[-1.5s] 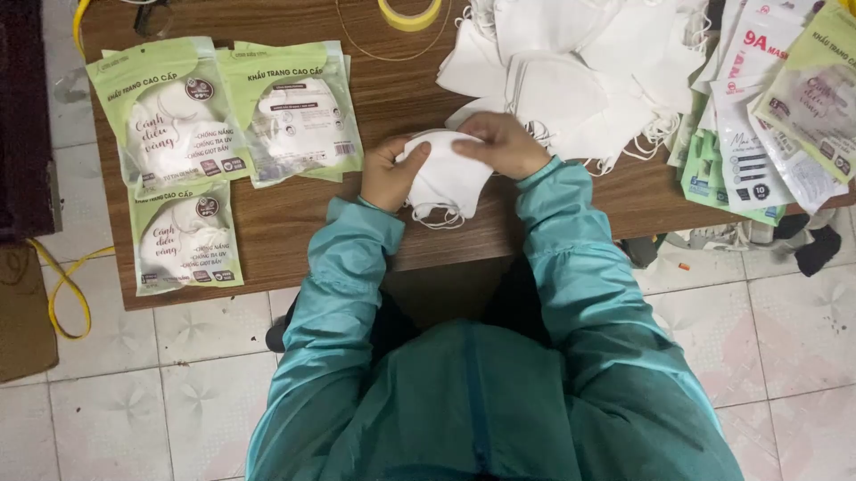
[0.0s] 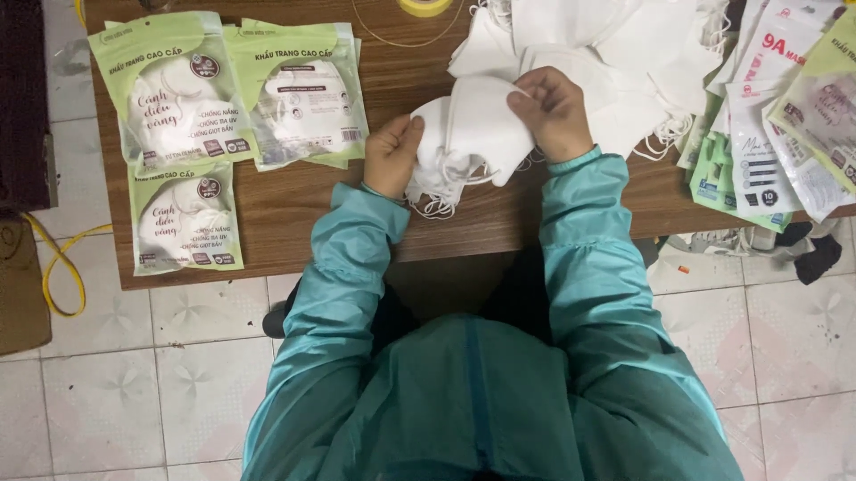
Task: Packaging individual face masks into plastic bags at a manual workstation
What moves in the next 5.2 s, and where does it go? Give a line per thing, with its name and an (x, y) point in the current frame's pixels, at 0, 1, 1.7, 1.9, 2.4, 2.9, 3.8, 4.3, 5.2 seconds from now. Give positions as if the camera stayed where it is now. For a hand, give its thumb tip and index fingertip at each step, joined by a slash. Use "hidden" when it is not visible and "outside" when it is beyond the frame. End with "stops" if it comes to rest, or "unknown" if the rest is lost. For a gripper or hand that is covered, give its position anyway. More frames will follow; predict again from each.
white folded face mask: (488, 127) (461, 144) (452, 145) (473, 130) (458, 146) (463, 147) (451, 138) (453, 141) (446, 140)
white folded face mask: hidden hidden hidden hidden hidden hidden (566, 87) (566, 91) (503, 113)
left hand: (419, 121)/(429, 129) (420, 119)/(440, 121) (400, 116)/(406, 113) (381, 109)/(392, 110) (427, 121)/(435, 119) (439, 133)/(432, 96) (431, 131)/(438, 114) (437, 133)/(443, 122) (435, 118)/(444, 125)
right hand: (509, 94)/(516, 91) (474, 119)/(478, 116) (471, 143)/(476, 121) (491, 121)/(496, 108) (472, 136)/(477, 125) (461, 135)/(469, 101) (571, 97)/(596, 65) (581, 105)/(604, 70) (508, 116)/(517, 109)

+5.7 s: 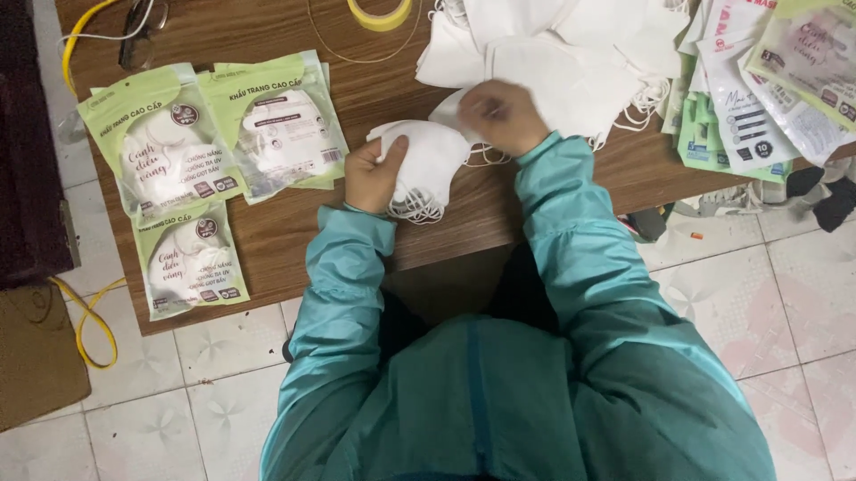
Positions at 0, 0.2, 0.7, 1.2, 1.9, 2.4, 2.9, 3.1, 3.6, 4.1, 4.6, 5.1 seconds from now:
stack of white face masks: (420, 166) (425, 166) (426, 165) (417, 162) (425, 163) (428, 166) (430, 166) (430, 166) (423, 161) (420, 163) (394, 143) (380, 130)
white folded face mask: (535, 72) (525, 76) (526, 75) (508, 74) (438, 145) (436, 154) (436, 156) (436, 157) (425, 152) hidden hidden hidden
white folded face mask: hidden hidden hidden hidden (530, 74) (530, 74) (522, 74) (520, 73) (494, 65) (437, 137) (389, 120) (366, 106)
left hand: (404, 140)/(407, 135) (407, 141)/(413, 138) (401, 141)/(412, 137) (394, 137)/(405, 138) (398, 133)/(408, 153) (405, 141)/(418, 140) (406, 142)/(417, 139) (408, 142)/(418, 140) (403, 139)/(411, 135) (395, 130)/(411, 139) (357, 120)/(369, 117) (328, 118)/(338, 109)
right hand: (456, 113)/(459, 107) (520, 79)/(531, 56) (539, 96)/(559, 32) (532, 56)/(537, 58) (447, 125)/(446, 117) (443, 126)/(445, 124) (518, 90)/(552, 38) (524, 92)/(553, 32) (529, 49)/(539, 52) (455, 111)/(460, 107) (477, 96)/(474, 93) (471, 127)/(467, 82)

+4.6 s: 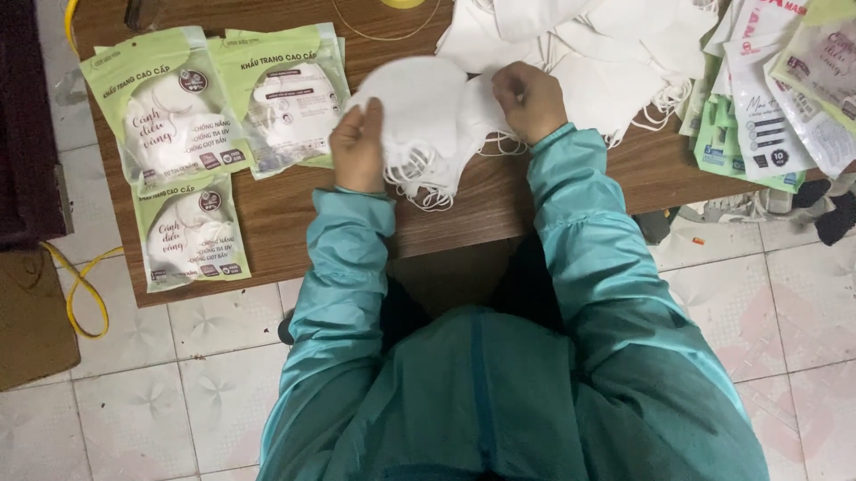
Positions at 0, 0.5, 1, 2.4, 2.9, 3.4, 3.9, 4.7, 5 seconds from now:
stack of white face masks: (412, 128) (398, 114) (408, 124) (421, 133) (423, 135) (425, 138) (425, 137) (436, 158) (426, 151)
white folded face mask: (412, 104) (389, 87) (403, 99) hidden hidden hidden hidden hidden hidden
white folded face mask: (484, 104) (476, 105) (485, 123) (424, 115) (426, 118) (428, 121) (428, 122) (442, 150) hidden
white folded face mask: hidden hidden (588, 92) (558, 67) (557, 67) (562, 70) (554, 78) (524, 90) (479, 129)
left hand: (376, 102)/(389, 100) (346, 97)/(356, 89) (360, 99)/(368, 91) (384, 108)/(393, 100) (389, 109)/(401, 105) (393, 111)/(402, 106) (394, 112)/(405, 108) (422, 134)/(425, 131) (413, 124)/(422, 119)
right hand: (498, 86)/(495, 83) (488, 118)/(487, 70) (484, 133)/(509, 95) (581, 65)/(587, 27) (579, 71)/(583, 43) (582, 74)/(589, 50) (585, 68)/(581, 63) (536, 65)/(543, 49) (482, 96)/(485, 89)

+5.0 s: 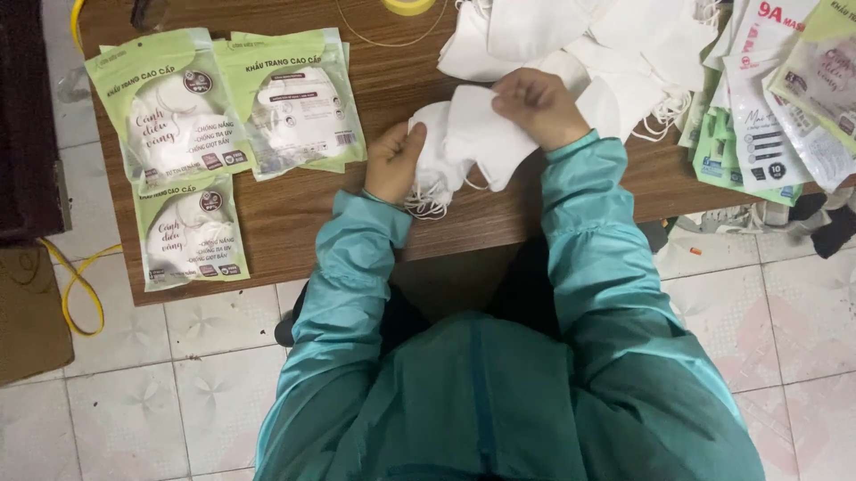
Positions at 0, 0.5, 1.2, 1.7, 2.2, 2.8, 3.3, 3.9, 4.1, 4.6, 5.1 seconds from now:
stack of white face masks: (433, 155) (444, 162) (446, 144) (443, 143) (443, 158) (452, 160) (455, 162) (450, 151) (447, 151) (440, 153) (455, 159)
white folded face mask: (487, 134) (464, 154) (454, 130) (448, 128) hidden hidden hidden hidden hidden hidden hidden
white folded face mask: (602, 107) (602, 107) (591, 122) (560, 120) (488, 177) (474, 162) (467, 159) (457, 144) (453, 144) hidden hidden
white folded face mask: hidden (566, 83) (566, 83) (566, 83) (566, 83) (566, 83) (566, 83) (552, 100) (556, 93) (500, 131) (474, 149)
left hand: (421, 127)/(429, 123) (433, 135)/(439, 128) (413, 117)/(417, 105) (413, 117)/(416, 104) (438, 131)/(448, 127) (443, 137)/(448, 125) (441, 145)/(450, 130) (430, 134)/(437, 122) (431, 130)/(436, 121) (434, 125)/(437, 119) (435, 133)/(435, 127)
right hand: (491, 101)/(494, 95) (463, 116)/(465, 112) (615, 82)/(611, 72) (569, 87)/(580, 86) (471, 144)/(471, 135) (460, 129)/(472, 109) (463, 137)/(469, 118) (582, 98)/(579, 79) (596, 72)/(597, 65) (502, 105)/(504, 101) (491, 111)/(492, 98)

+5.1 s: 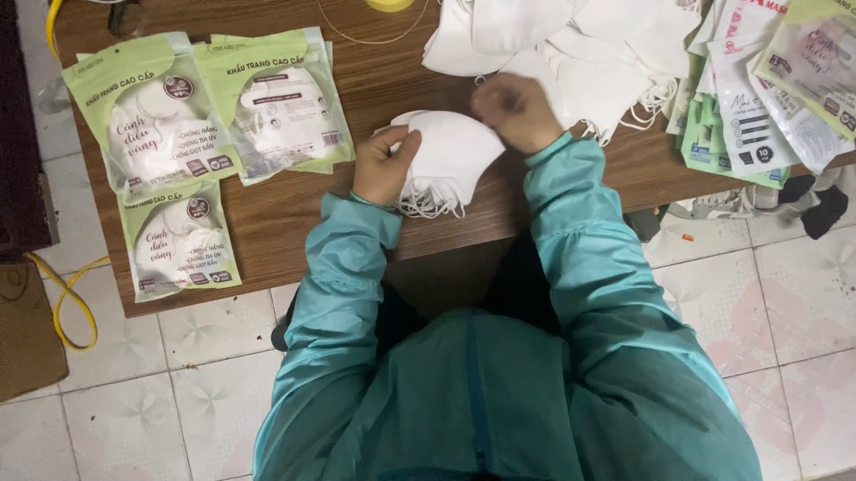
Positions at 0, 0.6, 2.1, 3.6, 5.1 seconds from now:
stack of white face masks: (439, 160) (436, 163) (427, 161) (402, 135) (406, 146)
white folded face mask: (532, 72) (519, 97) (459, 139) (395, 111) (403, 126)
bunch of white face masks: hidden (517, 14) (517, 14) outside (513, 81)
left hand: (417, 135)/(417, 129) (420, 137)/(423, 133) (414, 126)/(420, 124) (355, 106)/(362, 98) (369, 118)/(373, 110)
right hand: (472, 110)/(472, 97) (540, 106)/(554, 81) (466, 120)/(469, 115) outside (524, 96)/(552, 65)

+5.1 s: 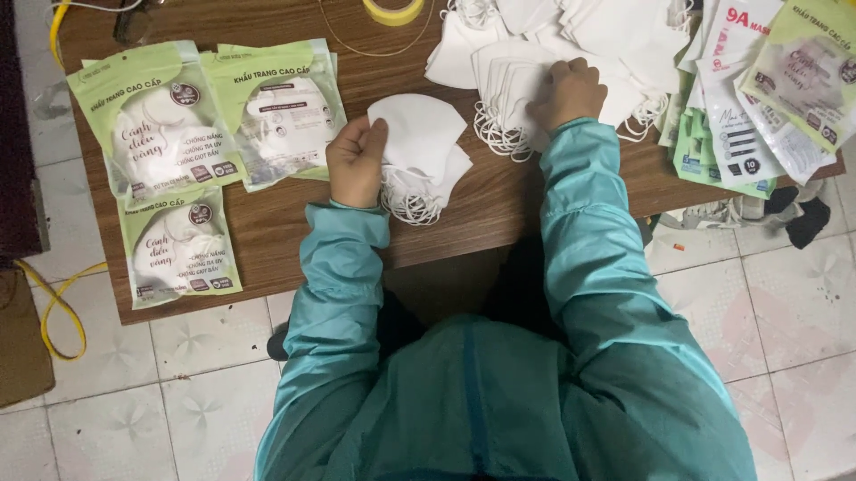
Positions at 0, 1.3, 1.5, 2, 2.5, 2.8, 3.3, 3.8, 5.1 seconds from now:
stack of white face masks: (417, 151) (420, 155) (421, 156) (421, 162) (429, 170) (434, 168) (432, 167) stops
white folded face mask: (532, 102) (521, 107) (519, 104) (471, 142) (452, 164) (443, 160) (445, 156) (435, 144) (435, 146)
white folded face mask: hidden hidden hidden hidden (538, 101) (538, 101) (538, 101) (517, 105) (515, 106)
left hand: (382, 124)/(386, 117) (387, 128)/(392, 121) (388, 129)/(392, 121) (402, 134)/(405, 123) (425, 141)/(428, 133) (409, 136)/(413, 126) (414, 148)/(427, 134) (408, 139)/(414, 126) (411, 138)/(417, 128)
right hand: (527, 106)/(552, 77) (537, 91)/(533, 74) (544, 72)/(541, 68) (468, 104)/(471, 100) (439, 132)/(440, 120) (430, 148)/(434, 120) (457, 115)/(458, 110) (508, 113)/(526, 80) (529, 107)/(530, 80)

